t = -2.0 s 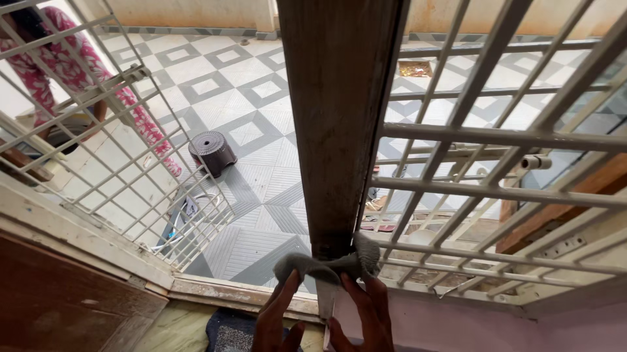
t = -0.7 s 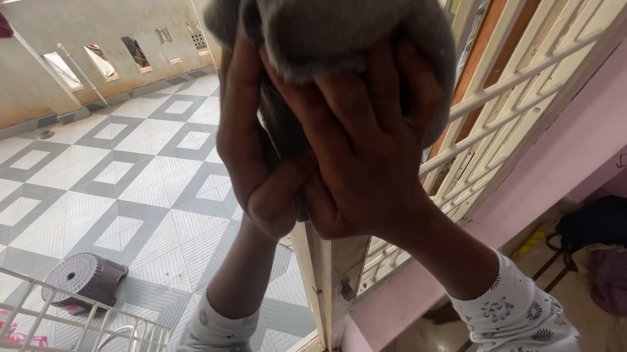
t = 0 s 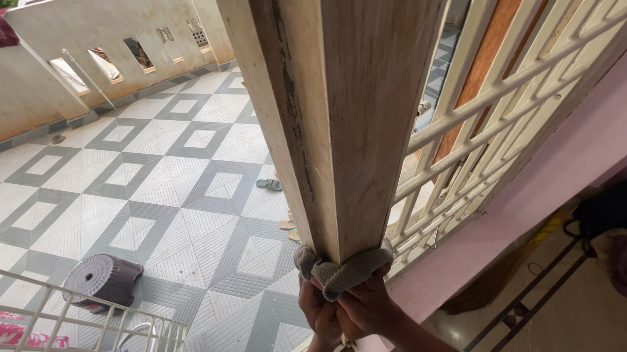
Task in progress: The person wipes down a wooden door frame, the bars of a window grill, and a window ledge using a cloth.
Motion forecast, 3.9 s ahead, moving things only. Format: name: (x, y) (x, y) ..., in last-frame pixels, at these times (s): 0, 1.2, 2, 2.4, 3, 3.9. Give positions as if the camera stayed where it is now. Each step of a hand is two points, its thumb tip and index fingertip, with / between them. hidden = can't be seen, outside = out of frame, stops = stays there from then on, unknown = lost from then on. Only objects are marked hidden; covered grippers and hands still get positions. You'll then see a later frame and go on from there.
gray cleaning cloth: (343, 270) outside (358, 305) (365, 304) (382, 337) (440, 278)
left hand: (330, 292)/(323, 260) (341, 29)/outside outside/(338, 313) outside/(335, 321) outside (400, 348)/(400, 313)
right hand: (334, 292)/(324, 277) (286, 50)/outside (378, 346)/(366, 315) (373, 324)/(386, 289) (403, 335)/(416, 312) (484, 297)/(478, 259)

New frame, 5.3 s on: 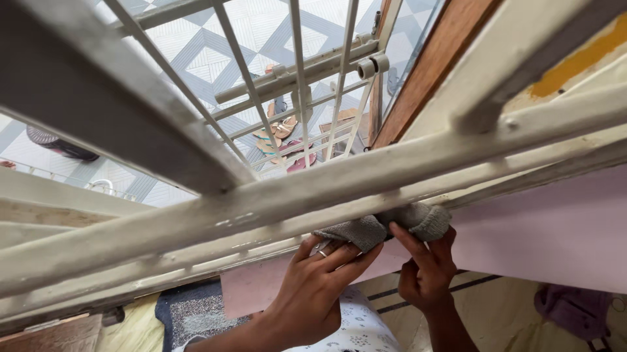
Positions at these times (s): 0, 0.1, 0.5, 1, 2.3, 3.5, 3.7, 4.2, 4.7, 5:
gray cleaning cloth: (384, 224) (371, 227) (293, 247) (228, 305) (324, 304) (278, 322) (282, 326) (287, 299) (282, 267) (262, 255)
left hand: (330, 294)/(377, 240) (319, 301)/(363, 243) (252, 313)/(283, 260) outside/(188, 322) (262, 317)/(276, 311) (216, 334)/(228, 326) (246, 319)/(260, 320) (216, 333)/(227, 329) (210, 329)/(220, 302) (215, 318)/(224, 269)
right hand: (416, 256)/(396, 223) (404, 260)/(381, 229) (336, 278)/(301, 254) (288, 311)/(258, 294) (382, 299)/(366, 286) (346, 292)/(337, 286) (321, 286)/(310, 283) (369, 265)/(358, 255) (351, 272)/(345, 253) (324, 276)/(300, 257)

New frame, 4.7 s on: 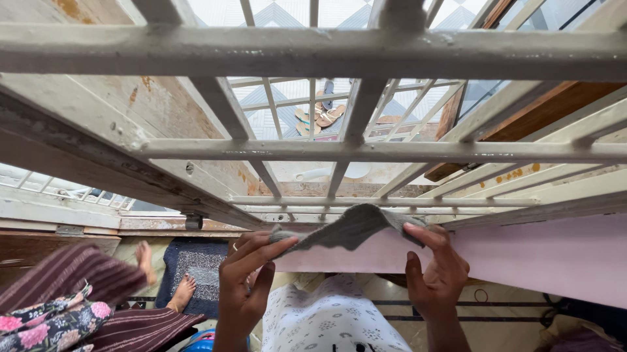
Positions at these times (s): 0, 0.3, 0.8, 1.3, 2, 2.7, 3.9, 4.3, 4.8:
gray cleaning cloth: (351, 226) (339, 209) (305, 205) (305, 209) (383, 209) (454, 213) (284, 207) (334, 213) (427, 216)
left hand: (274, 261)/(291, 239) (279, 253)/(306, 209) (277, 257)/(299, 221) (273, 267)/(298, 224) (344, 266)/(378, 224) (415, 263)/(449, 229) (247, 266)/(268, 223) (293, 267)/(320, 232) (387, 277)/(422, 230)
right hand: (410, 251)/(411, 231) (387, 246)/(377, 219) (334, 260)/(320, 212) (341, 251)/(317, 213) (406, 252)/(401, 211) (455, 258)/(471, 219) (315, 257)/(300, 210) (359, 257)/(351, 213) (427, 255)/(440, 223)

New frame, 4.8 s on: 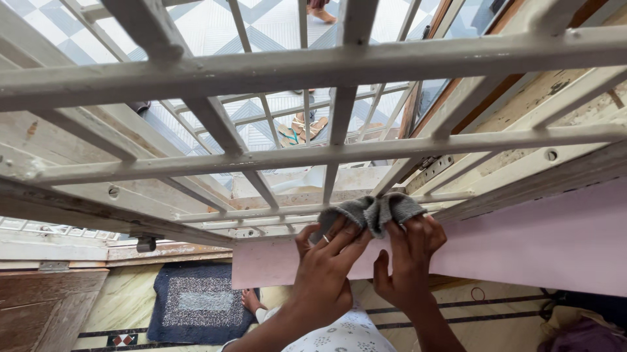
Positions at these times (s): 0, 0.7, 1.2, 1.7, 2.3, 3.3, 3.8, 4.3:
gray cleaning cloth: (373, 213) (385, 207) (291, 215) (220, 225) (289, 220) (421, 208) (428, 182) (420, 203)
left hand: (338, 278)/(366, 228) (348, 275)/(375, 220) (273, 276)/(287, 234) (206, 280)/(213, 238) (263, 279)/(284, 244) (352, 292)/(381, 220) (423, 232)/(447, 148) (395, 266)/(420, 199)
right hand: (381, 252)/(386, 218) (389, 254)/(400, 209) (308, 267)/(303, 217) (251, 277)/(229, 228) (317, 263)/(305, 222) (462, 253)/(486, 205) (429, 219)/(462, 158) (425, 245)/(440, 197)

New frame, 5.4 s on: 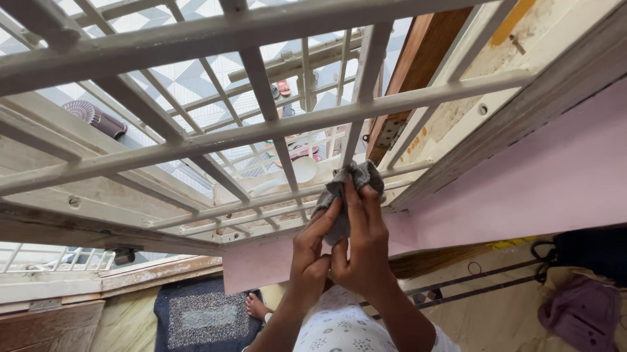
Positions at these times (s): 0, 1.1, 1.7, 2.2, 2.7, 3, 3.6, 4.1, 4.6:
gray cleaning cloth: (346, 196) (294, 193) (237, 206) (214, 193) (207, 234) (182, 219) (112, 270) (157, 246) (188, 275)
left hand: (333, 256)/(337, 197) (297, 231)/(285, 159) (243, 271)/(216, 200) (240, 245)/(210, 161) (225, 319)/(199, 235) (198, 288)/(177, 202) (118, 342)/(19, 331) (177, 280)/(137, 247) (189, 313)/(174, 295)
right hand: (347, 237)/(354, 180) (309, 223)/(311, 162) (273, 240)/(260, 180) (242, 223)/(227, 151) (251, 270)/(236, 216) (223, 264)/(210, 203) (201, 283)/(188, 245) (193, 285)/(175, 236) (223, 275)/(194, 269)

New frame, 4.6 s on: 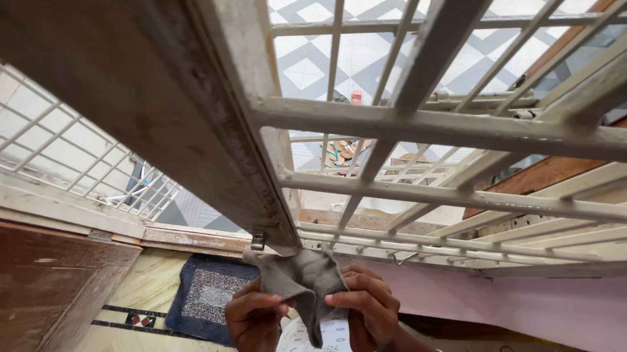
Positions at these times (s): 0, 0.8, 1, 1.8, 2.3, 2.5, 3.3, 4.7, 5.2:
gray cleaning cloth: (304, 284) (372, 311) (372, 327) (523, 332) (492, 336) (510, 334) (534, 326) (563, 260) (516, 285)
left hand: (279, 316)/(279, 296) (315, 328)/(320, 324) (326, 335)/(318, 336) (458, 343)/(486, 297) (444, 330)/(445, 323) (467, 345)/(470, 316) (446, 325)/(467, 302) (536, 316)/(590, 273) (448, 332)/(484, 291)
right hand: (349, 300)/(336, 288) (429, 322)/(417, 307) (435, 348)/(434, 350) outside/(568, 339) outside outside outside (515, 284)/(567, 267) (527, 332)/(548, 296)

